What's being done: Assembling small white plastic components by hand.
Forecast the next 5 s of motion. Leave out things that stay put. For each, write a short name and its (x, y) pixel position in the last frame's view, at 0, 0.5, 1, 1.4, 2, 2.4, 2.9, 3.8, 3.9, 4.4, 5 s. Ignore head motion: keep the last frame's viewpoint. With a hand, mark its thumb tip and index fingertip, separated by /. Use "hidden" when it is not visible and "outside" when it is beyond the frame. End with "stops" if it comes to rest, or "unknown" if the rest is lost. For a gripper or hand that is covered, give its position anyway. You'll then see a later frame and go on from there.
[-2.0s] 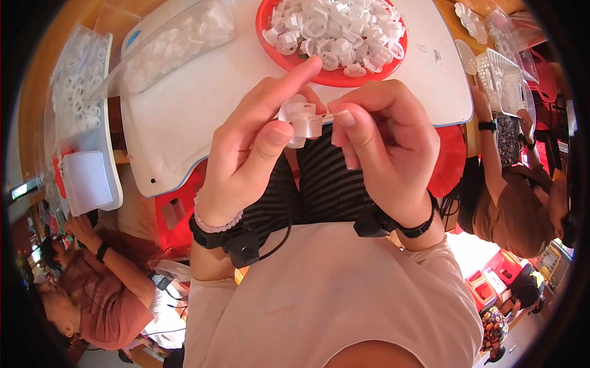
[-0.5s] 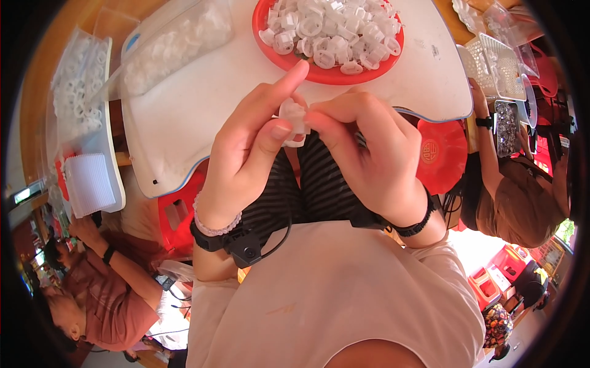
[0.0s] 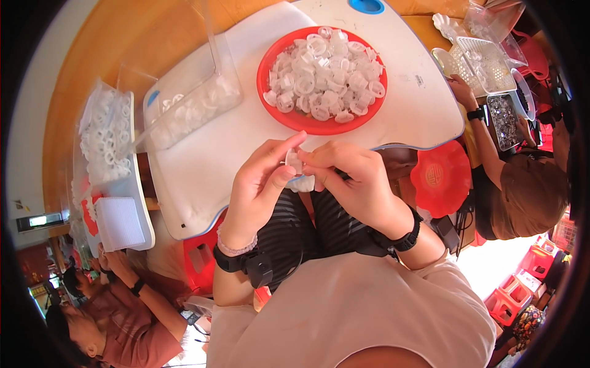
white plastic socket piece: (295, 161) (331, 76) hidden hidden hidden hidden hidden hidden hidden hidden hidden
white plastic socket piece: hidden hidden hidden hidden hidden hidden (254, 136) (296, 112) (299, 113) (303, 114) (306, 115)
left hand: (291, 166)/(300, 135) (198, 133)/(212, 101) (175, 97)/(182, 100) (193, 101)/(195, 109) (194, 105)/(190, 117) (169, 86)/(170, 92) (252, 144)/(259, 123) (293, 121)/(307, 106) (295, 123)/(307, 106) (301, 131)/(300, 107) (300, 134)/(301, 108)
right hand: (313, 169)/(307, 162) (346, 85)/(348, 84) (372, 80)/(374, 73) (388, 104)/(387, 99) (357, 121)/(356, 115) (345, 116)/(343, 118) (334, 113)/(333, 110) (332, 121)/(329, 114) (332, 120)/(329, 115) (316, 117)/(321, 106) (317, 115)/(326, 111)

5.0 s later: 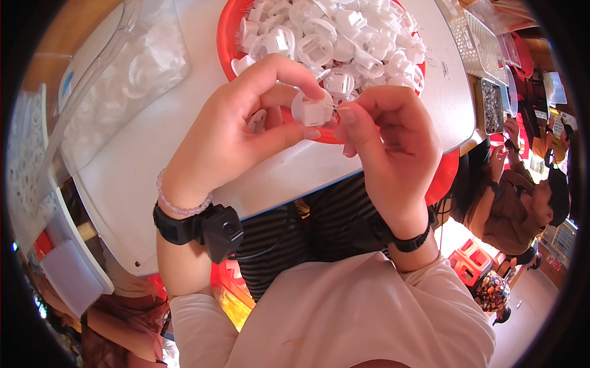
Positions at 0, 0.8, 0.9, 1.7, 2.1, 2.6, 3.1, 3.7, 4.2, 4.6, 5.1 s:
white plastic socket piece: (313, 108) (314, 110) (315, 110) (316, 110) (313, 110) (317, 110) (312, 108) (318, 119) (315, 119) (396, 6) hidden
white plastic socket piece: (257, 120) (259, 120) (260, 121) (260, 120) hidden hidden hidden hidden hidden (262, 90) (264, 63)
left hand: (298, 138)/(307, 95) (299, 137)/(311, 98) (301, 137)/(313, 98) (298, 137)/(312, 98) (296, 127)/(314, 99) (307, 127)/(320, 97) (303, 122)/(316, 94) (296, 124)/(316, 102) (303, 125)/(318, 101) (279, 100)/(282, 65) (280, 74)/(272, 37)
right hand: (340, 114)/(357, 108) (343, 113)/(360, 110) (344, 114)/(360, 110) (341, 111)/(360, 109) (334, 108)/(355, 114) (340, 126)/(359, 122) (340, 121)/(356, 119) (337, 135)/(350, 130) (334, 129)/(347, 127) (396, 28)/(403, 24) (337, 119)/(345, 115)

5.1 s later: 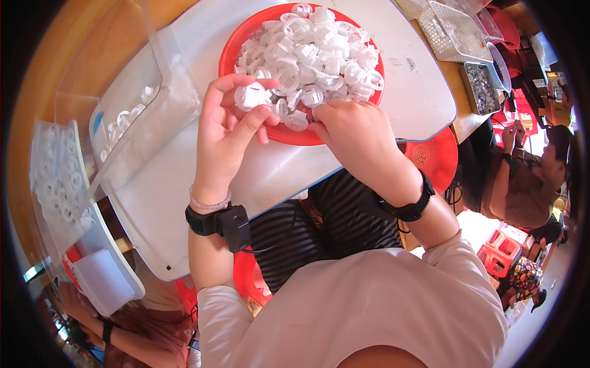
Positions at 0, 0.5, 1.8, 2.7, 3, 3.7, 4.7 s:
white plastic socket piece: (252, 97) (269, 100) (282, 124) (297, 131) (297, 140) hidden hidden
left hand: (263, 103)/(255, 78) (267, 112)/(269, 81) (281, 136)/(290, 103) (294, 145)/(309, 106) (298, 157)/(313, 110) (142, 104)/(155, 104) (149, 113)/(144, 118)
right hand: (319, 128)/(325, 124) (327, 114)/(328, 107) (310, 123)/(309, 111) (310, 140)/(314, 131) (315, 145)/(317, 140) (382, 99)/(379, 90) (344, 131)/(339, 124)

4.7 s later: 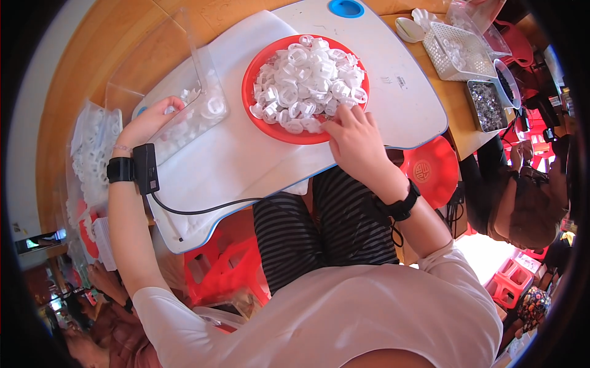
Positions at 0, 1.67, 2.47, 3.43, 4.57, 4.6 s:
white plastic socket piece: hidden (279, 120) (274, 138) (279, 141) (295, 115) (295, 116)
white plastic socket piece: hidden (263, 145) (262, 159) (264, 161) (264, 155) (264, 155)
small metal contact pin: hidden (290, 114) (281, 134) (285, 136) hidden hidden
left hand: (187, 111)/(182, 115) (271, 109)/(272, 119) (276, 120)/(278, 134) (279, 124)/(280, 137) (275, 119)/(285, 112) (276, 122)/(285, 109)
right hand: (335, 137)/(330, 131) (300, 116)/(297, 112) (283, 135)/(285, 128) (286, 140)/(289, 134) (301, 120)/(306, 123) (304, 117)/(307, 122)

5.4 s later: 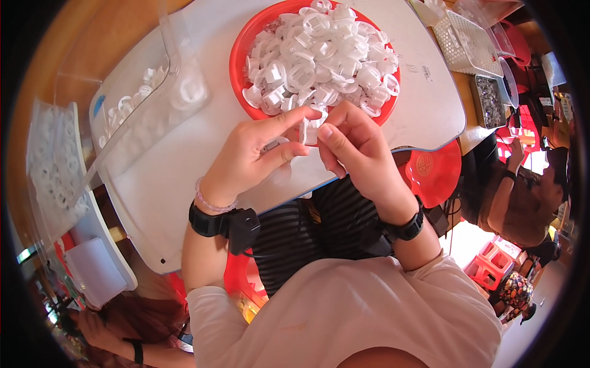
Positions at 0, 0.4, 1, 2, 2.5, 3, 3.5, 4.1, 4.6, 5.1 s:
white plastic socket piece: (275, 144) (256, 118) (260, 110) (258, 104) (257, 102) (269, 110) (280, 117) (285, 122) (293, 116) (296, 119)
white plastic socket piece: (265, 163) (264, 161) (257, 146) (261, 139) (260, 142) (265, 162) (274, 166) (277, 167) stops
left hand: (313, 151)/(314, 112) (276, 119)/(287, 97) (257, 95)/(283, 89) (261, 99)/(281, 96) (257, 92)/(283, 86) (269, 103)/(294, 86) (290, 131)/(293, 99) (298, 136)/(296, 106) (295, 128)/(297, 101) (297, 135)/(296, 107)
right hand: (325, 127)/(328, 138) (358, 91)/(362, 97) (357, 107)/(356, 102) (346, 114)/(348, 109) (353, 113)/(349, 110) (350, 121)/(353, 114) (320, 124)/(317, 114) (318, 124)/(319, 116) (321, 118)/(323, 113) (322, 115)/(328, 115)

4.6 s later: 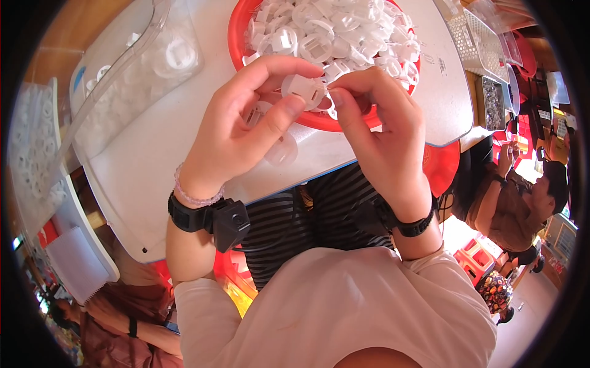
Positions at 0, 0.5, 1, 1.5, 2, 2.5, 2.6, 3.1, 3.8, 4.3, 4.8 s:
white plastic socket piece: (303, 91) (304, 95) (304, 96) (304, 95) (307, 100) (304, 97) (305, 98) (306, 99) (307, 101) (307, 107) (306, 102)
left hand: (305, 106)/(309, 74) (304, 115)/(306, 82) (299, 115)/(305, 83) (304, 109)/(310, 81) (302, 115)/(313, 88) (301, 113)/(307, 85) (300, 114)/(307, 86) (304, 116)/(310, 87) (314, 117)/(312, 90) (301, 118)/(307, 92) (311, 116)/(308, 87)
right hand: (336, 97)/(340, 91) (339, 94)/(345, 95) (339, 96)/(349, 97) (338, 98)/(348, 100) (336, 93)/(347, 97) (338, 97)/(348, 99) (338, 97)/(348, 99) (340, 95)/(349, 97) (330, 97)/(348, 106) (320, 99)/(339, 109) (331, 103)/(338, 105)

